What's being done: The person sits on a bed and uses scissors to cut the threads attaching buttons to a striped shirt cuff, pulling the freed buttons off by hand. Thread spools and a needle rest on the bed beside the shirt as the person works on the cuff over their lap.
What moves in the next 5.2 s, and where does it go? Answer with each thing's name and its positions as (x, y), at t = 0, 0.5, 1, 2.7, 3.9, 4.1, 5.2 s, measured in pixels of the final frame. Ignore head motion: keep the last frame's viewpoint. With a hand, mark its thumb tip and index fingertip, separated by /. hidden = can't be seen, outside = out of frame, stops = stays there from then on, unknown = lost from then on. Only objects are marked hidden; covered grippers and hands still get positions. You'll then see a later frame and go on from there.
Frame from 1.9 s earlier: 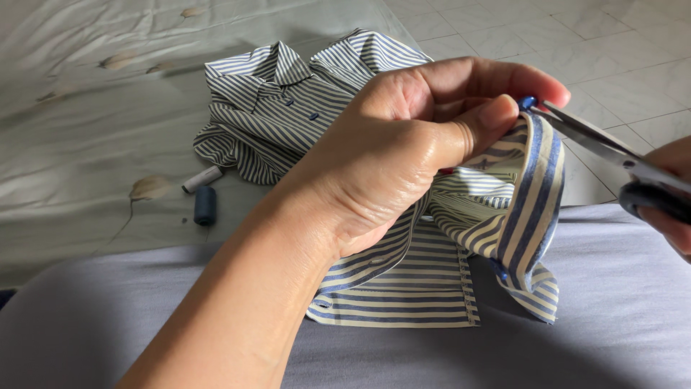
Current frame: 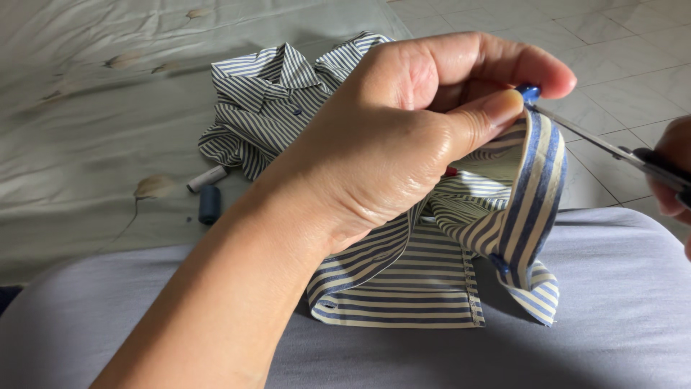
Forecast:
black-handled scissors: (637, 161) (649, 145) (644, 146) hidden (523, 235) (503, 239) (535, 199)
blue and white striped shirt: (421, 205) (421, 204) (422, 203) (415, 201) (410, 177) (400, 168) (408, 186)
left hand: (520, 106)/(563, 82) (526, 103)/(572, 86) (528, 102)/(573, 82) (515, 117)/(550, 103) (428, 181)/(434, 172) (423, 181)/(426, 176) (421, 143)/(437, 135)
right hand: (640, 211)/(664, 199) (648, 202)/(672, 188) (651, 201)/(674, 185) unknown

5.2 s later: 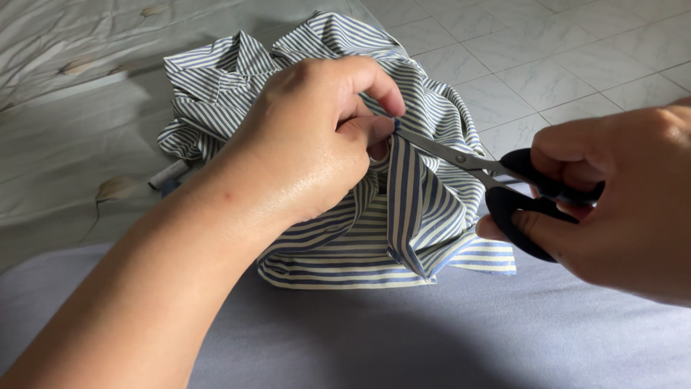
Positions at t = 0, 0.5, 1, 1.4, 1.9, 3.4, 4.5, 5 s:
black-handled scissors: (491, 171) (500, 167) (492, 169) (476, 179) (461, 187) (452, 211) (460, 196) (461, 196)
left hand: (376, 125)/(391, 115) (385, 117)/(395, 109) (392, 93)/(401, 80) (397, 100)/(404, 85) (396, 100)/(400, 87) (386, 109)/(396, 94) (393, 103)/(402, 85) (392, 108)/(401, 93)
right hand: (498, 234)/(542, 214) (508, 223)/(550, 214) (606, 129)/(517, 292) (567, 138)/(489, 289) (533, 163)/(465, 289) (452, 222)/(496, 301) (516, 184)/(483, 291) (506, 189)/(477, 294)

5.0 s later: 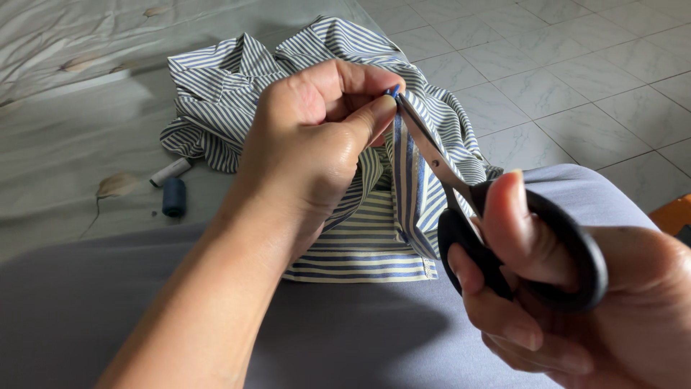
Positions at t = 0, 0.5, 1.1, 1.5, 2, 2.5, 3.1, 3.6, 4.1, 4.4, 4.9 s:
black-handled scissors: (459, 189) (450, 206) (460, 184) (459, 184) (458, 185) (456, 201) (469, 202) (531, 68) (533, 71) (540, 73) (548, 68)
left hand: (391, 105)/(401, 91) (388, 112)/(392, 101) (391, 100)/(396, 81) (393, 101)/(398, 82) (393, 106)/(398, 84) (389, 107)/(396, 95) (388, 104)/(394, 90) (427, 110)/(439, 100) (428, 110)/(440, 116) (434, 132)/(428, 148) (449, 140)/(464, 123)
right hand: (502, 181)/(474, 285) (476, 210)/(470, 287) (528, 169)/(467, 283) (525, 176)/(470, 284) (522, 175)/(474, 286) (508, 189)/(477, 293) (513, 188)/(481, 266) (458, 136)/(467, 124) (477, 141)/(491, 133) (479, 149)/(497, 131) (487, 145)/(501, 130)

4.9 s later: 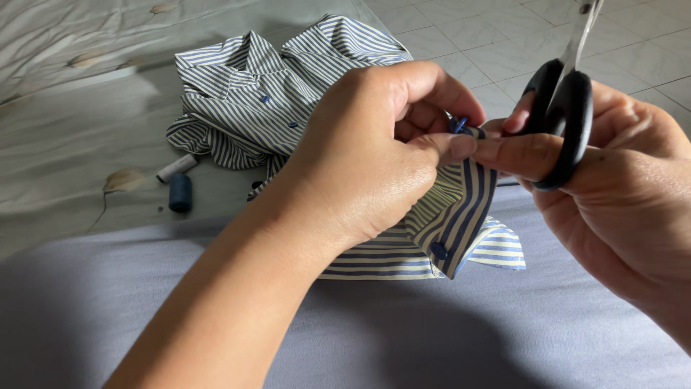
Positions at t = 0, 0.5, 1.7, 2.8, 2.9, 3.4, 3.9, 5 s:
black-handled scissors: (566, 69) (571, 164) (521, 193) (526, 201) (519, 206) (501, 220) (544, 175) (529, 178)
blue and white striped shirt: (367, 160) (377, 161) (391, 163) stops
left hand: (463, 140)/(478, 123) (461, 109)/(461, 83) (447, 104)/(461, 69) (438, 120)/(461, 88) (438, 124)/(459, 90) (436, 120)/(458, 77) (456, 106)/(463, 74) (443, 96)/(459, 52)
right hand: (500, 146)/(516, 131) (630, 165)/(554, 259) (616, 174)/(539, 305) (623, 187)/(563, 317) (596, 202)/(546, 313) (479, 268)/(513, 278) (511, 222)/(526, 246) (664, 141)/(557, 310)

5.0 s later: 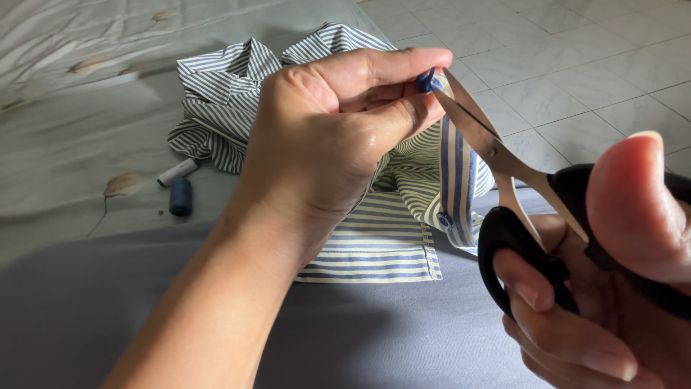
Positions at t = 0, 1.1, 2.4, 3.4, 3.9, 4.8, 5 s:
black-handled scissors: (520, 178) (512, 179) (471, 216) (484, 205) (492, 193) (515, 102) (510, 103)
blue and white striped shirt: (383, 168) (378, 168) (373, 174) (373, 171) (371, 172) (357, 151) (355, 151)
left hand: (435, 101)/(449, 58) (424, 85)/(440, 66) (391, 107)/(403, 94) (396, 96)/(410, 75) (390, 100)/(405, 83) (438, 132)/(429, 134) (458, 139)/(435, 126)
right hand: (647, 140)/(551, 307) (617, 139)/(541, 301) (506, 226)/(512, 280) (511, 212)/(513, 288) (549, 196)/(509, 251) (465, 157)/(482, 150) (465, 162)/(475, 158)

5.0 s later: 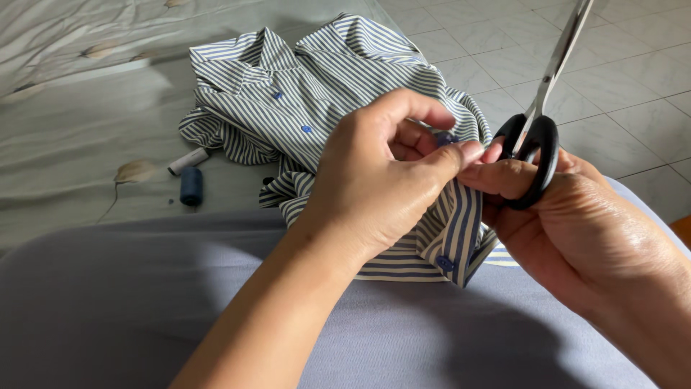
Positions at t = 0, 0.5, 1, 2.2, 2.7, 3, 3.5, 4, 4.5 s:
black-handled scissors: (537, 111) (544, 104) (579, 91) (553, 205) (549, 208) (548, 207) (546, 205) (538, 212) (521, 198)
blue and white striped shirt: (373, 151) (373, 154) (371, 156) (403, 172) (399, 173) stops
left hand: (481, 146)/(456, 130) (449, 129)/(456, 132) (459, 114)/(475, 114) (461, 112)/(471, 108) (453, 115)/(466, 109) (425, 136)/(457, 127) (449, 113)/(459, 114) (456, 89)/(466, 87) (472, 106)/(470, 102)
right hand: (485, 169)/(494, 165) (492, 162)/(515, 154) (540, 137)/(534, 150) (670, 189)/(618, 320) (679, 174)/(636, 325) unknown

